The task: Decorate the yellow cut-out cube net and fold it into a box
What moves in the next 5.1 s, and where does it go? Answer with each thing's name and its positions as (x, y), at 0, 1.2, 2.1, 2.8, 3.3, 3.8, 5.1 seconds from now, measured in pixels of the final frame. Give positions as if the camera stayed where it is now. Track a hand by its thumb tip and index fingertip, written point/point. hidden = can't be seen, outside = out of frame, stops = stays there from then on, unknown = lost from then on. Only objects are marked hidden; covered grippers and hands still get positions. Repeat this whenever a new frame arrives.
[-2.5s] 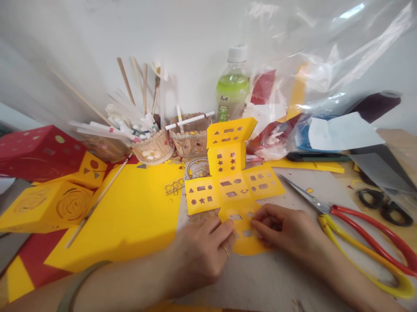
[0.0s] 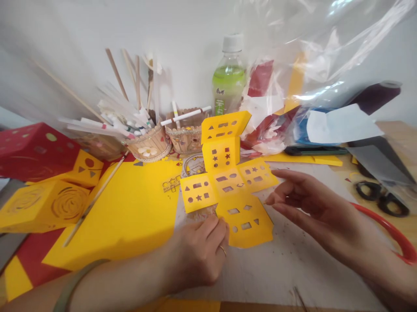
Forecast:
right hand: (275, 204)/(268, 181) (250, 199)/(249, 205) (255, 216)/(262, 221) (253, 220)/(260, 225) (255, 220)/(258, 224) (257, 216)/(256, 209) (273, 210)/(262, 210)

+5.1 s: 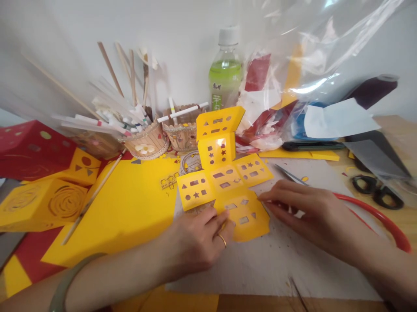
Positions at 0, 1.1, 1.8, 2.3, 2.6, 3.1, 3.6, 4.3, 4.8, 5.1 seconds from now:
left hand: (227, 234)/(230, 224) (223, 251)/(234, 233) stops
right hand: (270, 204)/(259, 205) (233, 210)/(241, 206) (235, 224)/(237, 230) (236, 222)/(238, 229) (236, 223)/(237, 229) (237, 221)/(237, 228) (236, 223)/(238, 227) (236, 222)/(239, 229) (238, 228)/(238, 232) (237, 223)/(239, 235)

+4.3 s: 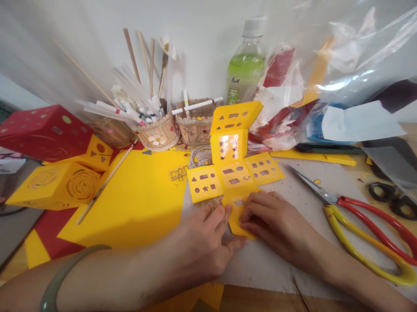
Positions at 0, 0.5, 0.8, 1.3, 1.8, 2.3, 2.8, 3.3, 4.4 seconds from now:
left hand: (231, 248)/(245, 232) (231, 246)/(243, 231) (231, 245)/(242, 231) (230, 249)/(246, 234) (233, 249)/(245, 235) (235, 243)/(250, 236) (235, 244)/(247, 235) (236, 246)/(247, 236) (233, 257)/(239, 248)
right hand: (245, 218)/(247, 226) (247, 224)/(246, 228) (245, 220)/(247, 231) (319, 163)/(316, 168) outside outside outside outside (291, 182)/(266, 160)

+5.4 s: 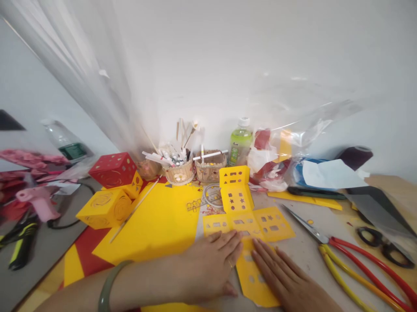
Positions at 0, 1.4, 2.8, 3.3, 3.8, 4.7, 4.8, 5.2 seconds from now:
yellow cut-out cube net: (244, 227) (250, 236) (242, 222) (244, 227) stops
white marker with pink tip: hidden (276, 232) (329, 205) (277, 229) (276, 239) (284, 248) (278, 252) (282, 256)
left hand: (244, 297)/(245, 246) (226, 231)/(220, 225) (238, 220)/(224, 236) (232, 233)/(237, 237) stops
right hand: (269, 294)/(254, 254) (287, 255)/(253, 220) (305, 199)/(312, 225) (250, 224)/(257, 231) (249, 231)/(260, 241) (250, 232)/(261, 245) stops

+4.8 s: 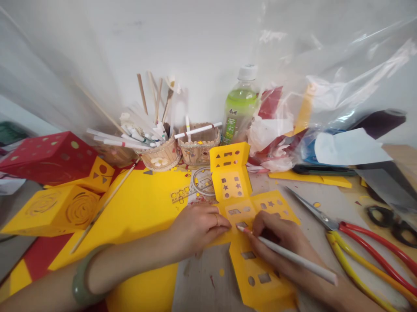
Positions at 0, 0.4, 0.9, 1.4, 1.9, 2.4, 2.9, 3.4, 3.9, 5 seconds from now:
white marker with pink tip: (288, 254) (292, 258) (287, 260) (285, 261) (300, 250) (301, 247) (298, 247) (299, 247) (295, 247) (289, 248)

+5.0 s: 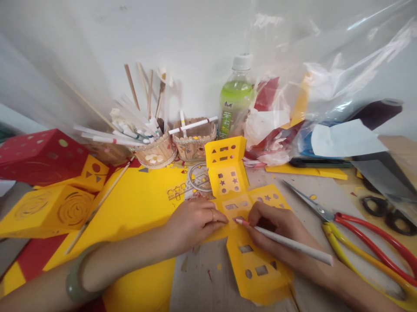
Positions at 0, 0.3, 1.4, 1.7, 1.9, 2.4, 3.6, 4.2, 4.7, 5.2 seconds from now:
yellow cut-out cube net: (237, 212) (237, 212) (237, 212) (237, 212) (236, 212) (238, 212) (229, 224) stops
white marker with pink tip: (285, 241) (288, 244) (292, 245) (294, 242) (292, 243) (336, 200) (306, 216) (289, 217) stops
left hand: (224, 220)/(229, 223) (224, 219)/(229, 224) (225, 219)/(228, 223) (224, 219)/(228, 224) (225, 220)/(228, 224) (216, 206)/(221, 207) (228, 226)/(235, 211) (224, 227)/(239, 213) stops
right hand: (248, 225)/(258, 235) (247, 226)/(257, 237) (248, 226)/(259, 237) (250, 227)/(260, 236) (254, 226)/(263, 233) (286, 178)/(286, 189) (259, 208)/(276, 216) (254, 209)/(266, 216) stops

